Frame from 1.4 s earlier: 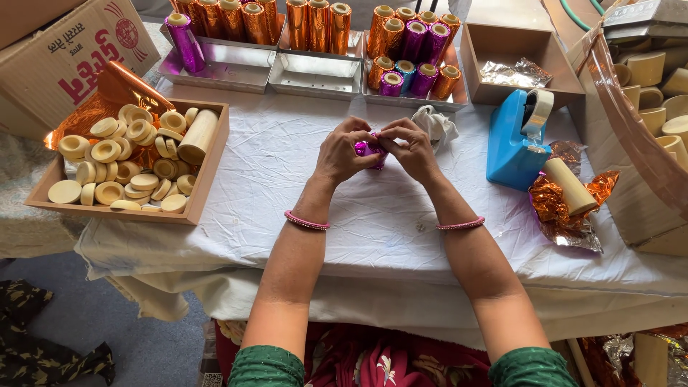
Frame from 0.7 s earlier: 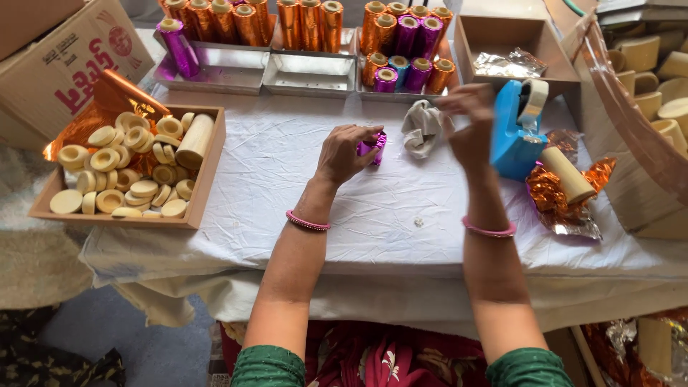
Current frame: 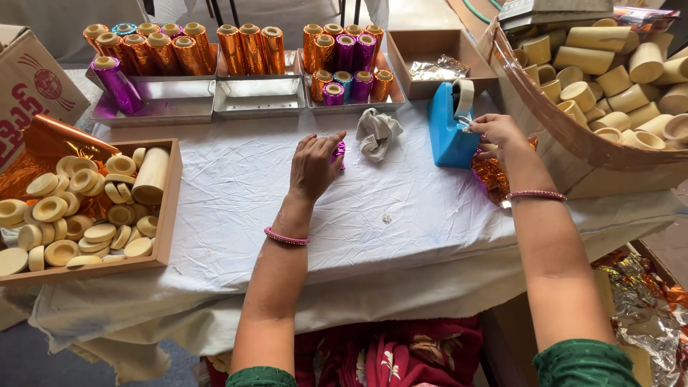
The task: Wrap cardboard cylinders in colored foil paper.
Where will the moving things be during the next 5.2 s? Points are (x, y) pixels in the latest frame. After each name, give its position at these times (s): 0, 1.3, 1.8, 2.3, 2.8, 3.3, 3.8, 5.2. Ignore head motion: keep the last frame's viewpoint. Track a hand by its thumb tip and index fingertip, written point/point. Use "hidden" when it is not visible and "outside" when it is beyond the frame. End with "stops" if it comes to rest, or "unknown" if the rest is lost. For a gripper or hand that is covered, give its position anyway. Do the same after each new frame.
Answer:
piece of clear tape: hidden (468, 127) (332, 130) (326, 135) hidden hidden hidden hidden
left hand: (343, 156)/(343, 130) (347, 154)/(341, 134) (321, 134)/(316, 118) (324, 136)/(318, 125) (326, 135)/(321, 129) (326, 136)/(322, 133) (327, 135)/(323, 131) (327, 141)/(313, 112)
right hand: (470, 123)/(469, 126) (469, 136)/(472, 138) (345, 137)/(345, 131) (333, 144)/(330, 139) (329, 142)/(327, 120) (327, 138)/(331, 138) (326, 136)/(332, 126) (326, 157)/(331, 104)

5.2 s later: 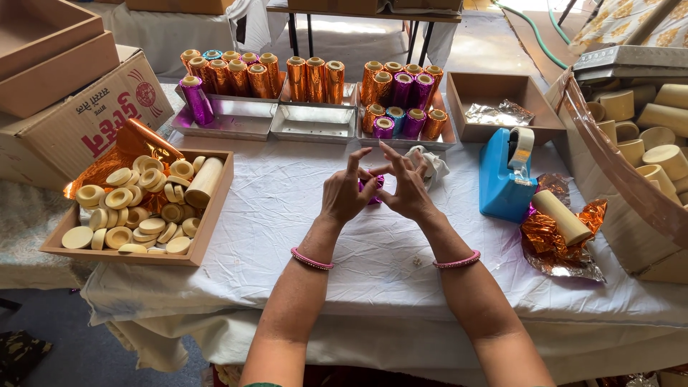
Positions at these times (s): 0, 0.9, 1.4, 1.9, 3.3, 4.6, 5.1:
purple foil-wrapped cylinder: (371, 188) (377, 180) (378, 180) (381, 180) (362, 169) (373, 164) (370, 160)
left hand: (374, 177)/(366, 149) (384, 192)/(363, 141) (385, 190)/(360, 140) (387, 190)/(370, 144) (367, 175)/(347, 136) (377, 193)/(352, 136) (373, 188)/(347, 142)
right hand: (372, 191)/(383, 143) (392, 166)/(387, 164) (384, 170)/(385, 171) (391, 166)/(407, 164) (360, 185)/(366, 162) (380, 167)/(390, 161) (372, 174)/(387, 160)

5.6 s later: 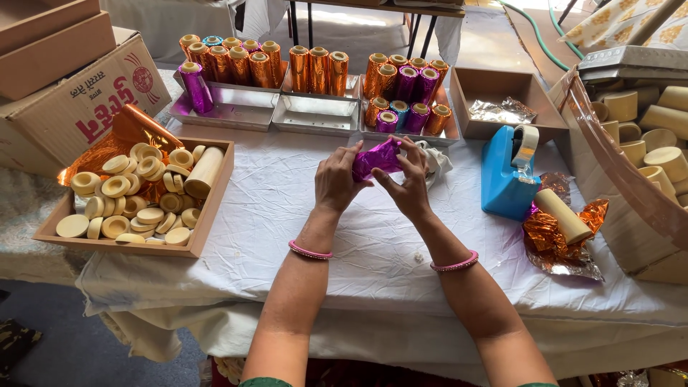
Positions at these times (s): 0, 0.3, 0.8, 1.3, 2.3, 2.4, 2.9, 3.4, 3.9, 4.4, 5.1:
purple foil-wrapped cylinder: (375, 160) (381, 160) (376, 156) (369, 160) (369, 171) (368, 172) stops
left hand: (375, 186)/(359, 140) (381, 187)/(367, 144) (385, 182)/(366, 146) (376, 183)/(355, 149) (372, 180)/(364, 161) (373, 179)/(364, 159) (368, 178)/(358, 162) (366, 181)/(363, 165) (369, 182)/(363, 161) (369, 181)/(364, 162) (372, 178)/(370, 163)
right hand: (370, 176)/(378, 161) (372, 178)/(379, 167) (390, 156)/(400, 150) (368, 180)/(373, 170) stops

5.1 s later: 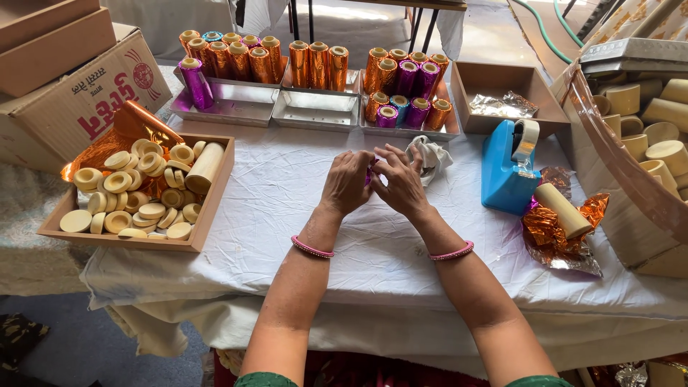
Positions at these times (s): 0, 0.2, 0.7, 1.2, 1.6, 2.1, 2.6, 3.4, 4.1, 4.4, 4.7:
right hand: (372, 177)/(372, 169) (371, 175)/(374, 164) (372, 177)/(374, 169) (369, 175)/(374, 163) (369, 176)/(373, 167) (367, 179)/(375, 171) (370, 181)/(369, 171) (364, 184)/(367, 167) (368, 182)/(371, 172) (366, 181)/(373, 168) (376, 182)/(385, 161)

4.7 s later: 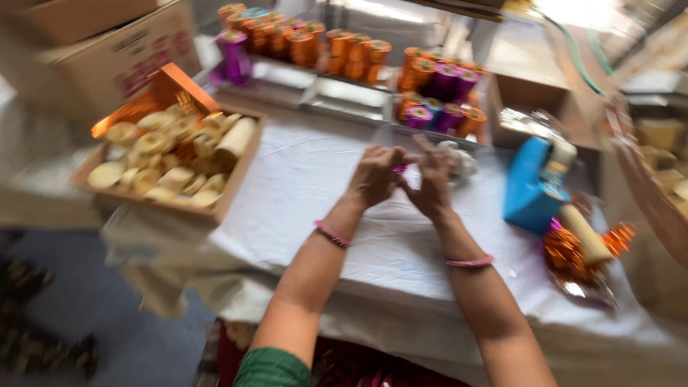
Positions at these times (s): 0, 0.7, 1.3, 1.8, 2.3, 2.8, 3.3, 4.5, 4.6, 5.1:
purple foil-wrapped cylinder: (399, 171) (415, 165) (412, 178) (412, 178) (414, 179) (416, 177) (416, 178) (438, 178) stops
round wooden cap: hidden (239, 168) (356, 121) (420, 167) (419, 167) (421, 164) (420, 166) (254, 190) hidden hidden
left hand: (400, 177)/(402, 158) (404, 165)/(395, 133) (410, 165)/(408, 154) (406, 154)/(401, 144) (414, 160)/(409, 139) (414, 159)/(404, 129) (410, 159)/(402, 128) (430, 158)/(417, 126) (420, 154)/(405, 123) (407, 150)/(389, 125)
right hand: (396, 179)/(408, 159) (242, 193)/(240, 182) (353, 141)/(351, 109) (418, 177)/(412, 163) (419, 168)/(414, 156) (420, 163)/(417, 153) (415, 169)/(412, 152) (256, 198)/(246, 184) (237, 207)/(214, 197) (300, 167)/(292, 152)

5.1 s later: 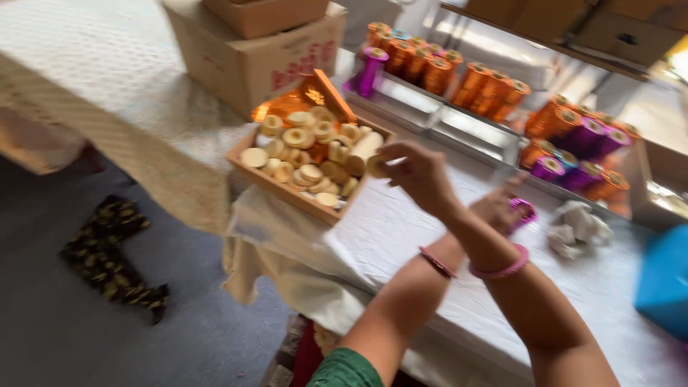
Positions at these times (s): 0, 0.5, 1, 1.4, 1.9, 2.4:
purple foil-wrapped cylinder: (520, 213) (520, 213) (526, 209) (529, 209) (528, 211) (562, 183)
round wooden cap: (377, 166) (502, 198) (499, 199) (497, 199) (499, 201) (550, 182)
left hand: (484, 183)/(474, 154) (491, 180)/(490, 169) (495, 195)/(499, 167) (496, 195)/(494, 159) (498, 194)/(488, 155) (487, 176)/(469, 145)
right hand: (384, 167)/(381, 152) (500, 199)/(502, 191) (500, 201)/(499, 194) (500, 202)/(499, 194) (501, 200)/(501, 191) (534, 192)/(564, 174)

